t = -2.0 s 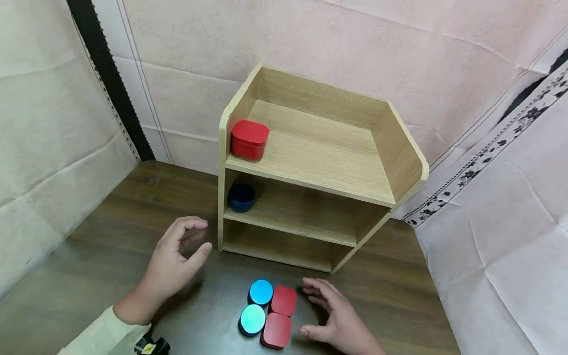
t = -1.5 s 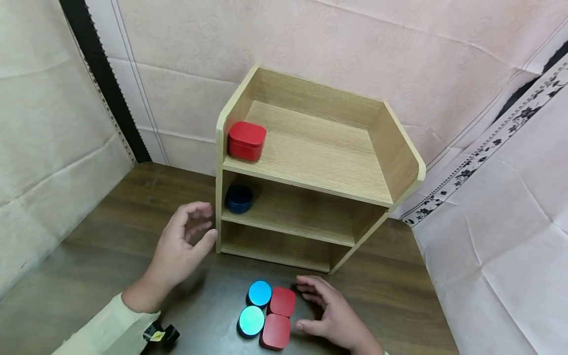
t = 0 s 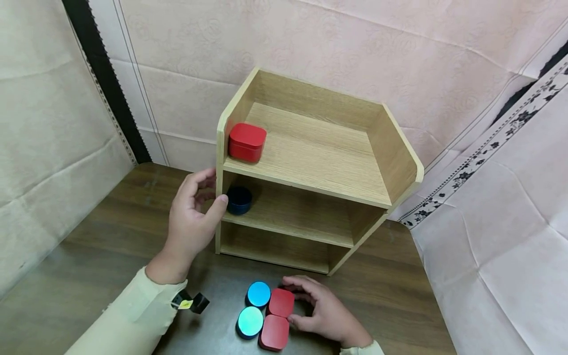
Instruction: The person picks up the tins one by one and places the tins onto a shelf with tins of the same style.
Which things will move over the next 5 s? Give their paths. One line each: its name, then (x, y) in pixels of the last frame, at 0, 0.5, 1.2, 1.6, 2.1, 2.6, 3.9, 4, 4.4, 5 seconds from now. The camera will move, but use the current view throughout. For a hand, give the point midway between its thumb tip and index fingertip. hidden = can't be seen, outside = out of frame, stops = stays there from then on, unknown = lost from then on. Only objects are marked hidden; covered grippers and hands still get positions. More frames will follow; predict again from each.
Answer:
red square tin: (281, 304) (281, 304) (281, 304) (283, 303) (285, 302) (286, 301) (291, 293) (291, 291) (294, 285) (299, 278)
right hand: (284, 299) (282, 302) (281, 305) (283, 303) (285, 302) (287, 302) (293, 292) (293, 290) (294, 284) (300, 278)

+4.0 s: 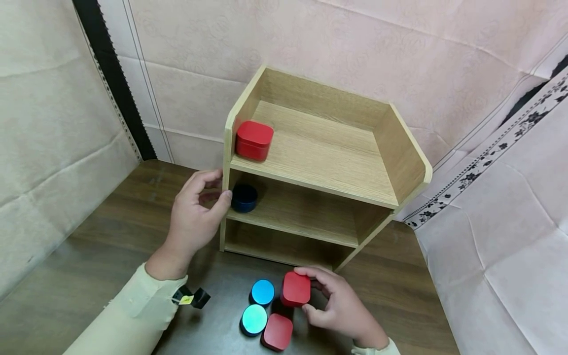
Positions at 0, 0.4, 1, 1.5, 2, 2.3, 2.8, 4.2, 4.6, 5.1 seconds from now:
red square tin: (296, 290) (298, 284) (303, 276) (313, 263) (323, 246) (326, 236) (334, 216) (320, 156) (312, 154) (308, 156)
right hand: (297, 289) (298, 282) (305, 277) (316, 263) (325, 246) (329, 236) (337, 215) (323, 153) (315, 151) (311, 153)

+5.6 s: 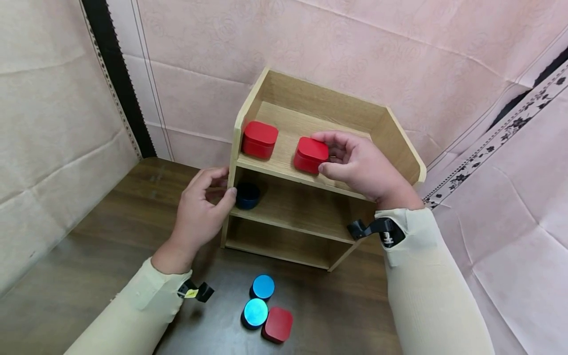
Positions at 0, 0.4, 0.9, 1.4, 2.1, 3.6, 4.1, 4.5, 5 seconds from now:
right hand: (313, 154) (314, 152) (322, 145) (344, 152) (338, 201) (296, 278) (290, 289) (285, 297) (283, 307)

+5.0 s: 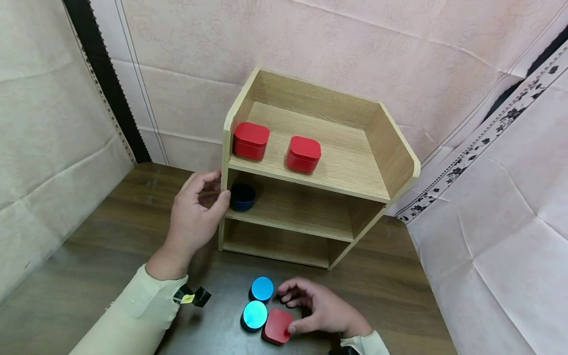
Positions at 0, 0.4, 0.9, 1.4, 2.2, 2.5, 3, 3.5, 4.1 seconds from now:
right hand: (283, 308) (281, 314) (279, 321) (277, 326) (276, 328) (277, 327) (278, 326) (279, 323) (282, 320)

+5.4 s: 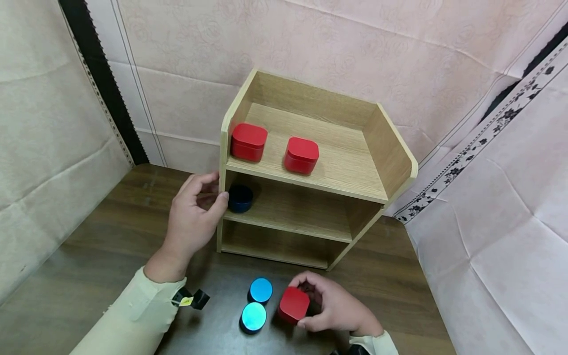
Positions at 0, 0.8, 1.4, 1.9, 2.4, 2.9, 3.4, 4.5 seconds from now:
red square tin: (294, 306) (311, 281) (336, 247) (356, 217) (359, 193) (355, 167) (345, 157) (340, 161)
right hand: (293, 304) (309, 279) (334, 246) (354, 216) (357, 190) (353, 164) (344, 153) (339, 157)

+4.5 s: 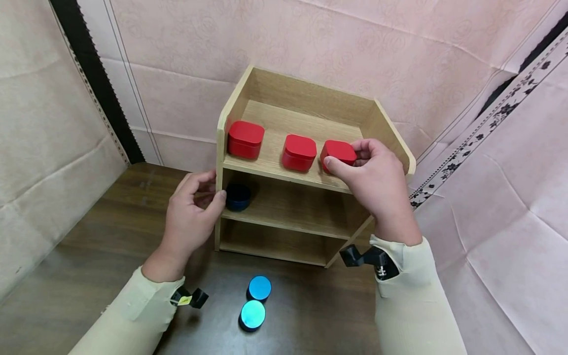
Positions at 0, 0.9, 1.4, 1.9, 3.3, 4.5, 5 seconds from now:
right hand: (336, 153) (335, 155) (340, 146) (341, 164) (294, 252) (275, 266) (271, 270)

